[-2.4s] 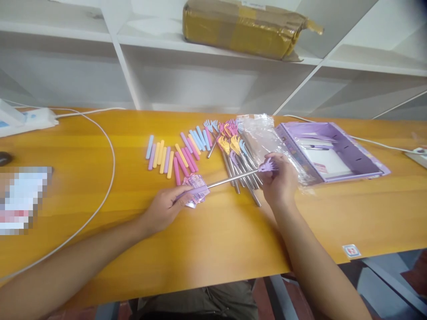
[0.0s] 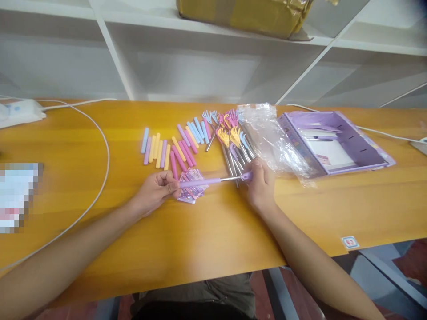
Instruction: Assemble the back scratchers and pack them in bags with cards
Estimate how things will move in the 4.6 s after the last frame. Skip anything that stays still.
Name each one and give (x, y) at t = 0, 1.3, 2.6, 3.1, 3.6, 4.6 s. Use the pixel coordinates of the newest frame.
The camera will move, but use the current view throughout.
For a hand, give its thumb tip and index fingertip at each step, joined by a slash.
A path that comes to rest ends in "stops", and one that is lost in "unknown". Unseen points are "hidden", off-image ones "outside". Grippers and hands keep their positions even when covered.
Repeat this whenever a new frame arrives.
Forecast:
purple telescopic back scratcher: (216, 180) (200, 138) (177, 43) (197, 62) (192, 53) (207, 54)
left hand: (181, 184)/(171, 189) (163, 158)/(151, 163) unknown
right hand: (256, 158)/(248, 176) (251, 138)/(247, 156) (367, 54)/(334, 70) (344, 86)/(332, 85) unknown

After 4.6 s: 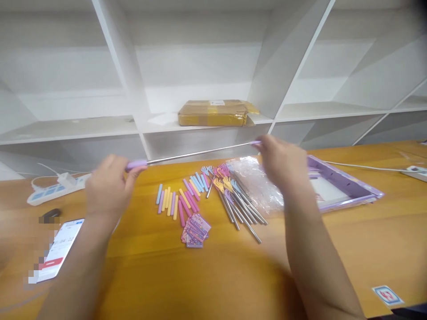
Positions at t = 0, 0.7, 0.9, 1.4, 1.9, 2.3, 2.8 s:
purple telescopic back scratcher: (195, 154) (175, 180) (170, 181) (165, 184) (171, 187) (172, 190) (173, 193)
left hand: (141, 165)/(131, 173) (172, 181)/(159, 186) (165, 183)/(156, 184) (164, 185)/(152, 187) (173, 186)/(160, 188) (175, 188)/(160, 192) (179, 192)/(163, 195)
right hand: (254, 146)/(256, 148) (208, 179)/(213, 183) (210, 182)/(214, 184) (201, 184)/(203, 188) (200, 186)/(213, 190) (203, 190)/(214, 190) (207, 191)/(219, 196)

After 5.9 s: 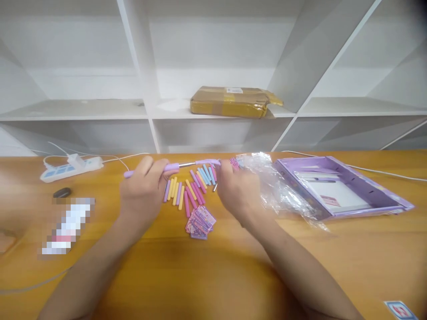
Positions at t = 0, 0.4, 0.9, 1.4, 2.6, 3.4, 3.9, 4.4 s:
purple telescopic back scratcher: (177, 166) (177, 166) (179, 168) (187, 174) (188, 163) (200, 144) (209, 143) (209, 135)
left hand: (179, 169)/(168, 169) (174, 167)/(169, 165) (179, 171)/(172, 168) (187, 176)/(180, 170) (180, 166)/(172, 165) (123, 143)/(118, 148) (130, 143)/(126, 143) unknown
right hand: (226, 170)/(224, 172) (221, 166)/(226, 176) (215, 171)/(214, 168) (213, 178)/(208, 180) (226, 160)/(222, 168) (305, 143)/(306, 150) (312, 150)/(315, 147) (317, 146)/(330, 142)

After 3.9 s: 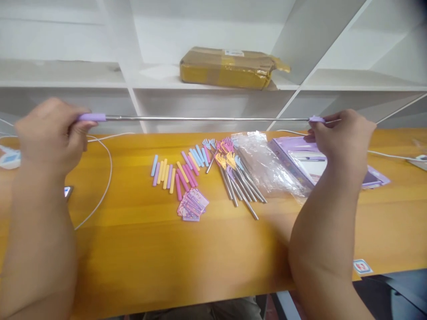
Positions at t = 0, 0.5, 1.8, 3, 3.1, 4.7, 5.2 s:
purple telescopic back scratcher: (200, 118) (200, 112) (212, 125) (172, 152) (174, 153) (212, 117) (176, 154)
right hand: (311, 126)/(315, 123) (316, 123)/(331, 117) (283, 120)/(292, 118) (219, 154)/(212, 162) (217, 152)/(214, 160) (333, 108)/(323, 115) (197, 138)/(190, 147)

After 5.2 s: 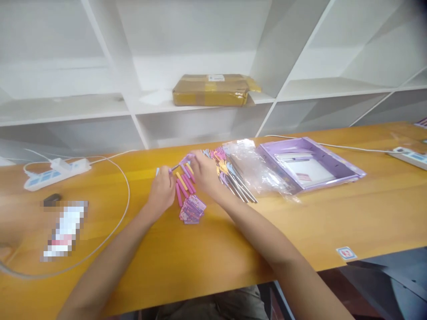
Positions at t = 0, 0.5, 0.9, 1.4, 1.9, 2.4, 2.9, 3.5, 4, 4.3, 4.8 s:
purple telescopic back scratcher: (175, 167) (192, 209) (176, 199) (177, 200) (178, 202) (182, 206) (188, 216) (202, 207) (209, 199) (206, 207) (205, 204)
long clear plastic bag: hidden hidden hidden hidden hidden (272, 143) (168, 202) (169, 231) (138, 201) (129, 201) (135, 202)
left hand: (172, 174)/(173, 179) (193, 221)/(194, 223) (176, 207)/(182, 209) (176, 209)/(182, 212) (178, 210)/(183, 214) (182, 214)/(185, 195) (199, 250)/(198, 234) (199, 257)/(200, 263) (164, 202)/(167, 205) (159, 200)/(163, 204) (157, 198)/(159, 201)
right hand: (190, 153)/(186, 160) (226, 179)/(221, 186) (255, 171)/(260, 167) (271, 173)/(274, 170) (271, 176)/(279, 171) (273, 165)/(277, 167) (192, 238)/(205, 238) (197, 217)/(193, 225) (212, 206)/(211, 209) (208, 208)/(210, 212) (212, 206)/(214, 209)

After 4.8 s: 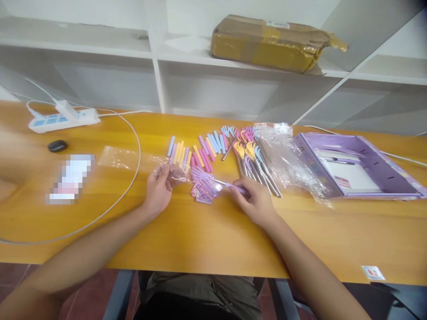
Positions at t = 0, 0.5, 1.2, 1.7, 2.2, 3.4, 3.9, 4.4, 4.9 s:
purple telescopic back scratcher: (223, 183) (220, 187) (219, 186) (214, 186) (202, 188) (189, 187) (188, 185) (182, 186) (188, 181)
long clear plastic bag: (145, 164) (161, 167) (168, 169) (168, 166) (159, 163) (153, 166) (159, 168) (161, 172) (181, 171)
left hand: (171, 165)/(171, 170) (182, 172)/(182, 172) (187, 177)/(186, 181) (188, 178)/(189, 180) (198, 190)/(199, 193) (197, 192)/(201, 199) (188, 182)/(203, 189) (199, 199)/(194, 220) (202, 202)/(195, 225)
right hand: (232, 187)/(232, 191) (231, 190)/(231, 193) (231, 189)/(231, 192) (223, 194)/(219, 195) (215, 201)/(211, 199) (217, 205)/(216, 211) (215, 211)/(215, 213) (211, 216)/(213, 215) (209, 219)/(210, 215)

